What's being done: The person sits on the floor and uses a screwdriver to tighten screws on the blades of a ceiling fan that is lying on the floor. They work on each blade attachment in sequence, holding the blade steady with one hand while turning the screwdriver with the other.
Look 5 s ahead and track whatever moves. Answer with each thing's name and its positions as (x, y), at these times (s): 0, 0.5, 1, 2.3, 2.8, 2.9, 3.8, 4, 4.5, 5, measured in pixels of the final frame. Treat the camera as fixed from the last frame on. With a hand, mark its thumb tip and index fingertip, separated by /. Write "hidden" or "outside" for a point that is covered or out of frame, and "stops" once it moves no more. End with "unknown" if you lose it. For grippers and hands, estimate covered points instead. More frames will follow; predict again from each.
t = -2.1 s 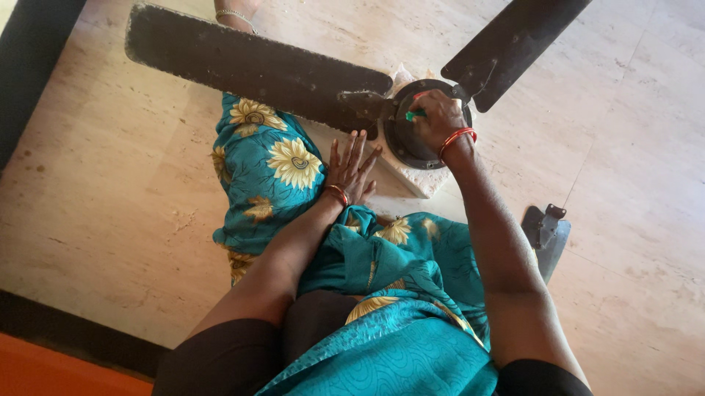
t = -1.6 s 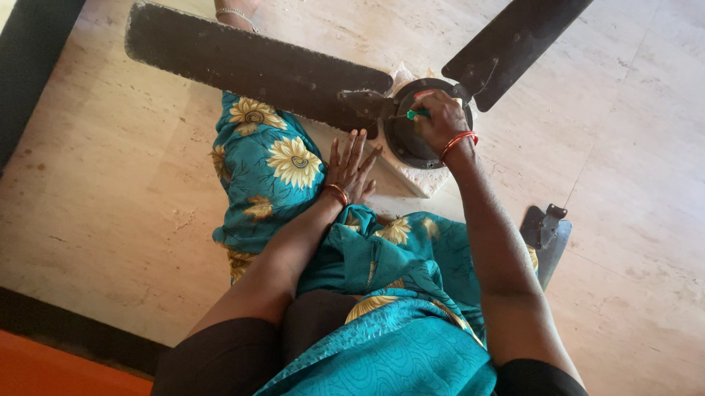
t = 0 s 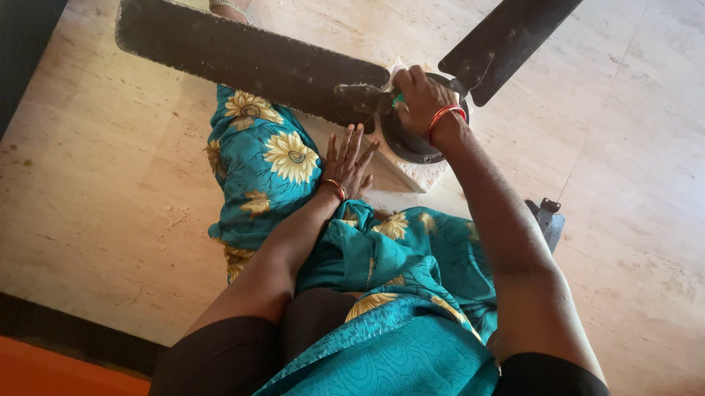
right hand: (392, 101)/(401, 84) (401, 101)/(411, 83) (391, 105)/(404, 93) (409, 106)/(413, 90) (400, 110)/(400, 91) (400, 106)/(400, 87) (388, 96)/(405, 91) (400, 109)/(399, 75) (395, 108)/(393, 88) (408, 93)/(419, 93)

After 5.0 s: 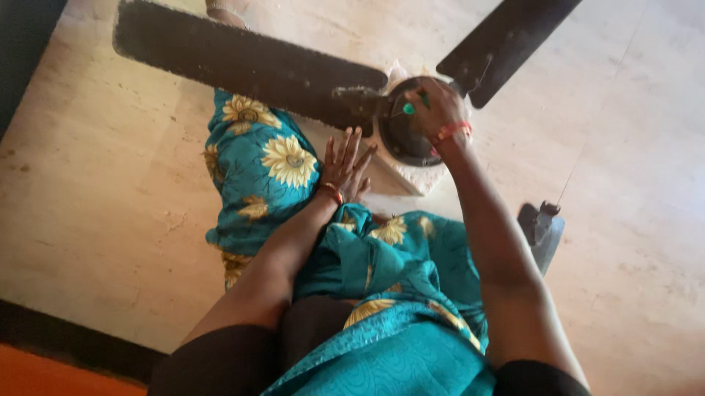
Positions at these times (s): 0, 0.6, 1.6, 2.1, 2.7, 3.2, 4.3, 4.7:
green-handled screwdriver: (408, 109) (416, 101) (408, 102) (399, 90) (407, 90) (421, 93) (405, 92) (407, 94)
right hand: (408, 94)/(419, 94) (424, 105)/(421, 94) (414, 107)/(405, 98) (406, 92)/(404, 85) (423, 92)/(424, 81) (440, 92)/(435, 83) (399, 77)/(417, 81) (408, 91)/(420, 78)

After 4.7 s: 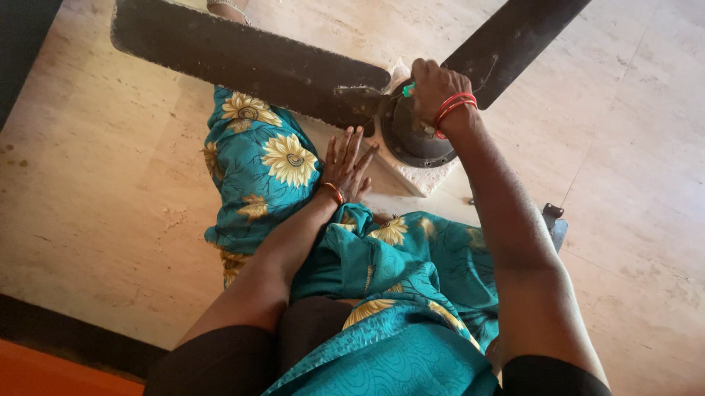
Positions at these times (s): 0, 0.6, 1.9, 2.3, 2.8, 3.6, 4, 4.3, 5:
green-handled screwdriver: (408, 91) (407, 90) (401, 92) (405, 89) (409, 95) (405, 99) (413, 114) stops
right hand: (409, 88)/(422, 75) (403, 85)/(414, 80) (399, 94)/(410, 87) (404, 80)/(418, 76) (421, 99)/(414, 95) (412, 105)/(414, 97) (417, 120)/(412, 108) stops

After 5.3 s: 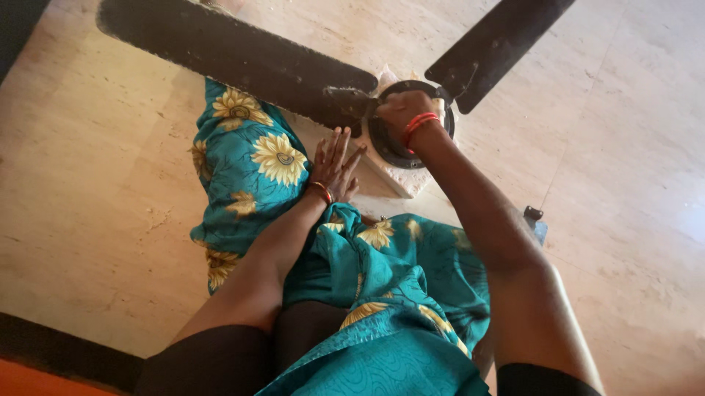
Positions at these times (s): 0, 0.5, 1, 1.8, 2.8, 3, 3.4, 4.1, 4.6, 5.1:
green-handled screwdriver: (380, 113) hidden hidden hidden (416, 162) (433, 200) (429, 174) (429, 150) (430, 156) (427, 165)
dark brown ceiling fan with two blades: (411, 124) (411, 124) (411, 124) (411, 124) (411, 124) (411, 124) (411, 124) (407, 114) (408, 117) (426, 106)
white foam block: (405, 179) (405, 179) (405, 179) (405, 179) (405, 179) (405, 179) (405, 179) (427, 182) (433, 181) (448, 161)
left hand: (354, 181)/(363, 145) (355, 182)/(364, 145) (354, 179)/(363, 144) (349, 175)/(358, 138) (349, 174)/(361, 137) (346, 172)/(360, 136) (357, 172)/(355, 136) (357, 182)/(344, 139) (359, 181)/(341, 132) (368, 142)/(349, 88)
right hand: (390, 121)/(388, 120) (382, 104)/(392, 100) (378, 111)/(382, 103) (375, 110)/(376, 110) (413, 168)/(420, 157) (427, 195)/(439, 191) (421, 168)/(422, 163) (423, 142)/(438, 130) (423, 150)/(436, 143) (423, 160)/(431, 157)

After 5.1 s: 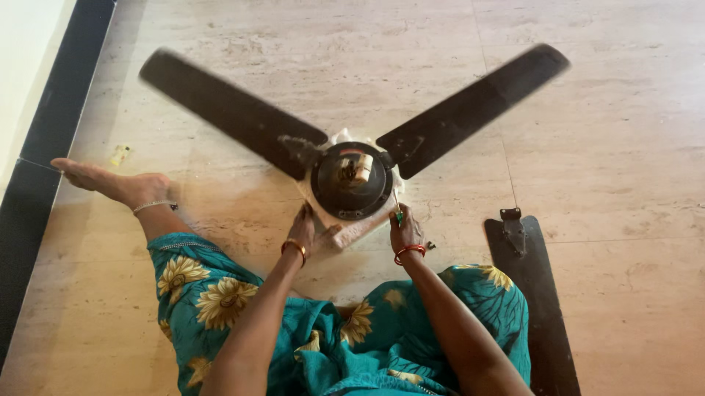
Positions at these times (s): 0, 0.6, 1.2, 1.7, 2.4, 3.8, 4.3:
green-handled screwdriver: (399, 215) (395, 221) (414, 215) hidden hidden (502, 250) (420, 235)
loose dark brown fan blade: (539, 314) (539, 314) (539, 314) (539, 314) (535, 324) (420, 166) (266, 160)
left hand: (340, 230)/(303, 202) (327, 207)/(310, 176) (333, 267)/(322, 239) (336, 262)/(326, 235) (337, 267)/(328, 241) (382, 179)/(392, 161) (232, 139)/(229, 166)
right hand: (392, 213)/(399, 205) (388, 223)/(393, 212) (409, 213)/(418, 220) (541, 325)/(537, 320) (535, 349)/(535, 344) (466, 240)/(481, 238) (402, 223)/(399, 224)

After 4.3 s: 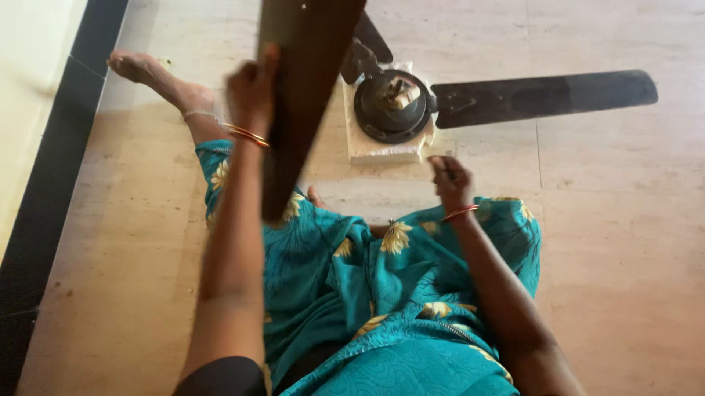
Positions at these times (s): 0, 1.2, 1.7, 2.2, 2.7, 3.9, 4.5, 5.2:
green-handled screwdriver: (451, 173) (462, 185) (457, 189) (454, 192) (460, 197) (420, 209) (399, 231) (398, 231)
dark brown ceiling fan with two blades: (392, 106) (392, 106) (392, 106) (392, 106) (392, 106) (395, 134) (386, 143) (386, 143)
white foam block: (388, 151) (388, 151) (388, 151) (388, 151) (388, 151) (396, 178) (390, 189) (390, 189)
loose dark brown fan blade: (306, 72) (275, 193) (269, 198) (253, 204) (267, 210) (268, 218) stops
left hand: (274, 46)/(266, 80) (287, 168)/(260, 173) (362, 189)/(345, 135) (332, 190)/(321, 139) (355, 207)/(348, 151) (348, 212)/(335, 162) (350, 216)/(338, 164) (350, 218)/(339, 164)
right hand: (434, 159)/(429, 160) (447, 184)/(446, 184) (442, 189)/(442, 190) (439, 191)/(438, 192) (448, 193)/(451, 188) (417, 217)/(410, 193) (405, 235)/(399, 229) (404, 235)/(399, 227)

